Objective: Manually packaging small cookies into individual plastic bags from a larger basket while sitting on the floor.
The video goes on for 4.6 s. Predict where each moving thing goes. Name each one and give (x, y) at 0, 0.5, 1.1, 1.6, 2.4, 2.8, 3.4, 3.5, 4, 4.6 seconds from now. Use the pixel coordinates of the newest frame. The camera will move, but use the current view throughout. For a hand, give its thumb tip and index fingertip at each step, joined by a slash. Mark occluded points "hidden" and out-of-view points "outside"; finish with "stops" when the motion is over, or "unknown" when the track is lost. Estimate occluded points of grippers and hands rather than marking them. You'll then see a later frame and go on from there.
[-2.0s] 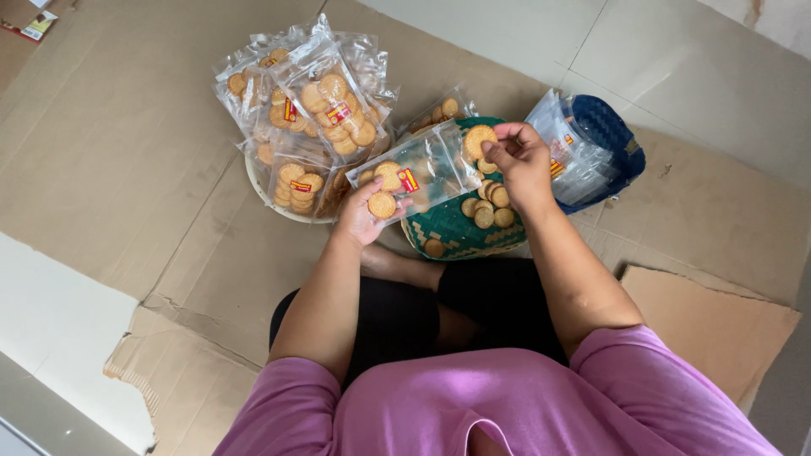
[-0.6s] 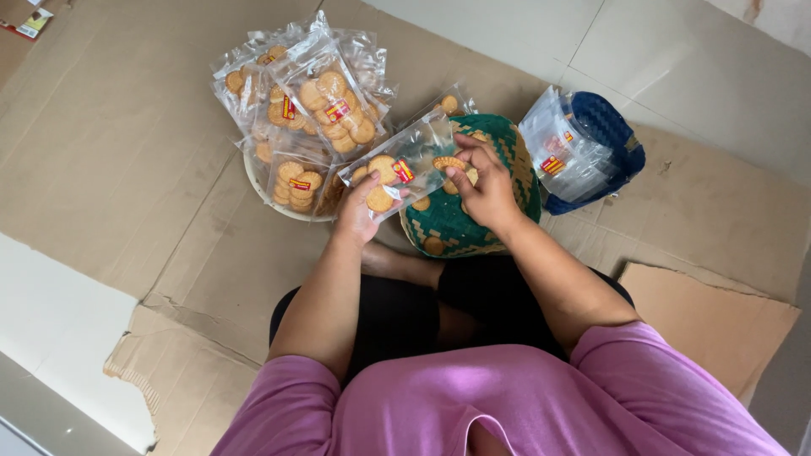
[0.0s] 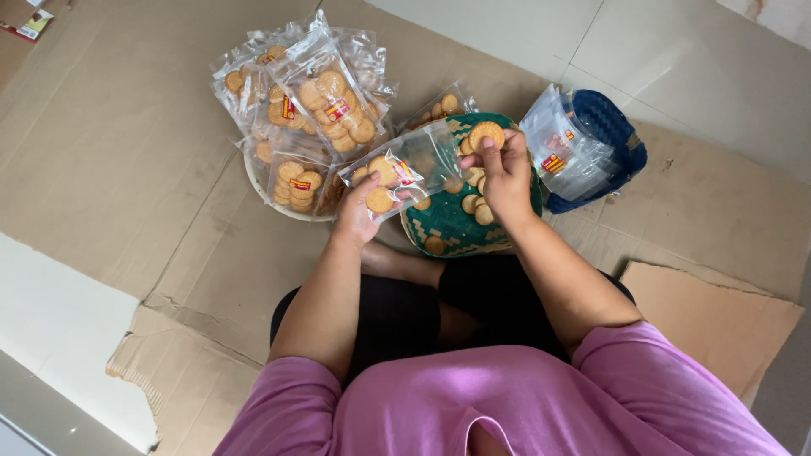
clear plastic bag with red and yellow label: (404, 171) (405, 169) (405, 168) (408, 170) (421, 178) (423, 183) stops
round golden cookie: (487, 137) (481, 142) (480, 138) (460, 153) (442, 179) (432, 191) (425, 197) (423, 198) (410, 197) (409, 202)
left hand: (377, 172)/(380, 176) (377, 173)/(381, 177) (375, 172)/(382, 175) (379, 175)/(383, 178) (389, 184)/(399, 182) (394, 184)/(403, 183) (399, 182)/(398, 181) (400, 180)/(399, 181) (397, 183)/(399, 180) (405, 189)/(406, 181)
right hand: (488, 140)/(489, 134) (476, 142)/(475, 133) (494, 136)/(480, 143) (466, 155)/(475, 148) (455, 188)/(448, 158) (449, 197)/(438, 172) (450, 196)/(442, 182) (451, 196)/(439, 182) (436, 197)/(431, 186) (442, 203)/(424, 168)

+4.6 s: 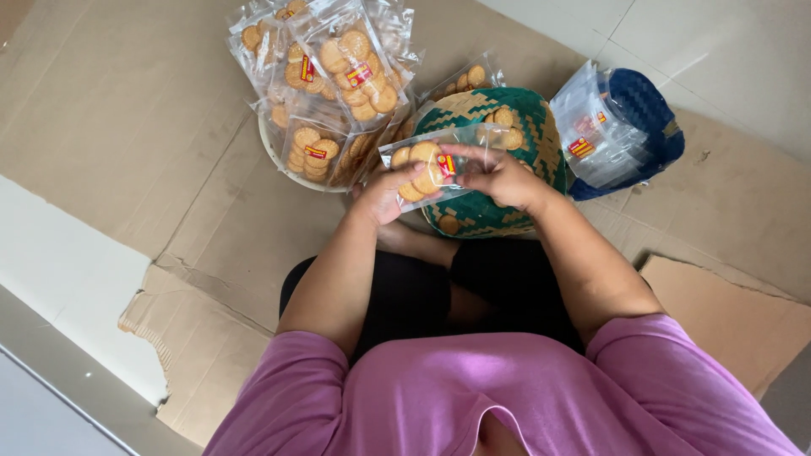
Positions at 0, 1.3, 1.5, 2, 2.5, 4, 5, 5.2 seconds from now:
clear plastic bag with red and yellow label: (442, 165) (434, 151) (432, 145) (429, 142) (421, 136) (431, 152) (436, 162) (436, 163)
round golden cookie: (427, 180) (414, 171) (409, 169) (407, 166) (399, 163) (410, 174) hidden hidden
round golden cookie: hidden hidden hidden hidden hidden (476, 145) (437, 166) (437, 165)
left hand: (424, 166)/(425, 158) (405, 158)/(412, 154) (401, 156)/(408, 151) (399, 155)/(404, 148) (388, 150)/(394, 144) (403, 158)/(409, 147) (416, 169)/(417, 153) (418, 171)/(418, 153)
right hand: (461, 183)/(446, 145) (483, 179)/(487, 168) (493, 171)/(490, 148) (500, 166)/(502, 160) (499, 194)/(507, 175) (488, 134)/(492, 130) (453, 182)/(455, 155) (448, 179)/(455, 154)

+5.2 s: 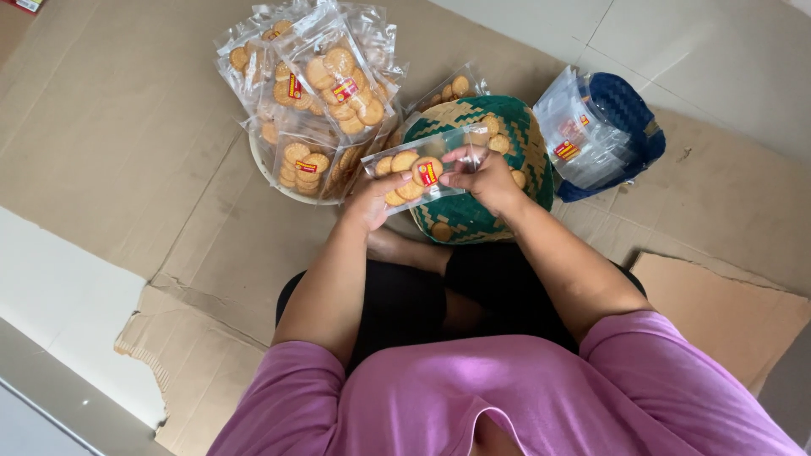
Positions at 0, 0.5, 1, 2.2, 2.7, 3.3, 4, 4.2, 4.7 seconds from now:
clear plastic bag with red and yellow label: (426, 170) (425, 173) (443, 193) (431, 173) (426, 169) (429, 178) (433, 187) stops
round golden cookie: (427, 172) (429, 169) (445, 186) (417, 176) (411, 176) (415, 183) (419, 189) stops
round golden cookie: hidden hidden hidden hidden hidden (485, 145) (492, 121) (479, 133) (484, 127)
left hand: (408, 178)/(408, 161) (413, 185)/(405, 165) (416, 201)/(428, 194) (425, 193)/(420, 186) (418, 193)/(415, 184) (424, 199)/(418, 191) (427, 210)/(422, 198) stops
right hand: (438, 185)/(444, 160) (448, 180)/(442, 175) (466, 180)/(458, 184) (485, 137)/(493, 140) (473, 192)/(478, 180) (495, 148)/(494, 134) (497, 127)/(502, 117) (480, 140)/(493, 115) (491, 132)/(489, 122)

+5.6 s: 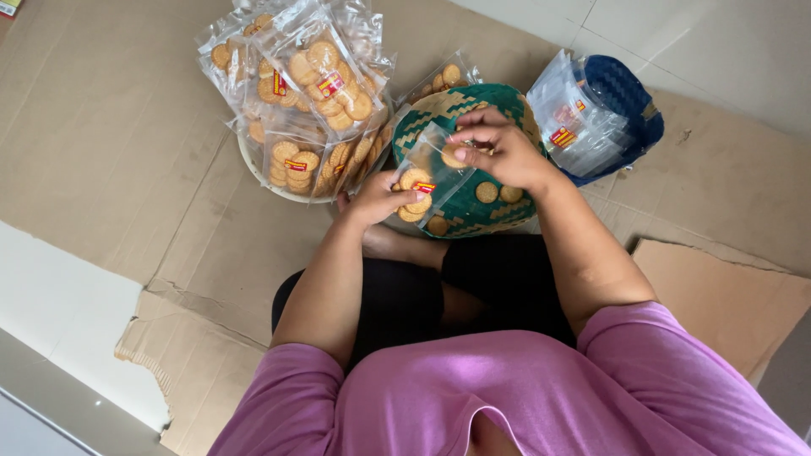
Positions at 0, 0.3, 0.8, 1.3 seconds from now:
round golden cookie: (456, 153) (449, 165) (445, 184) (436, 198)
right hand: (456, 156)/(452, 141) (455, 182)/(446, 155) (457, 188)/(445, 171) (459, 193)/(447, 187)

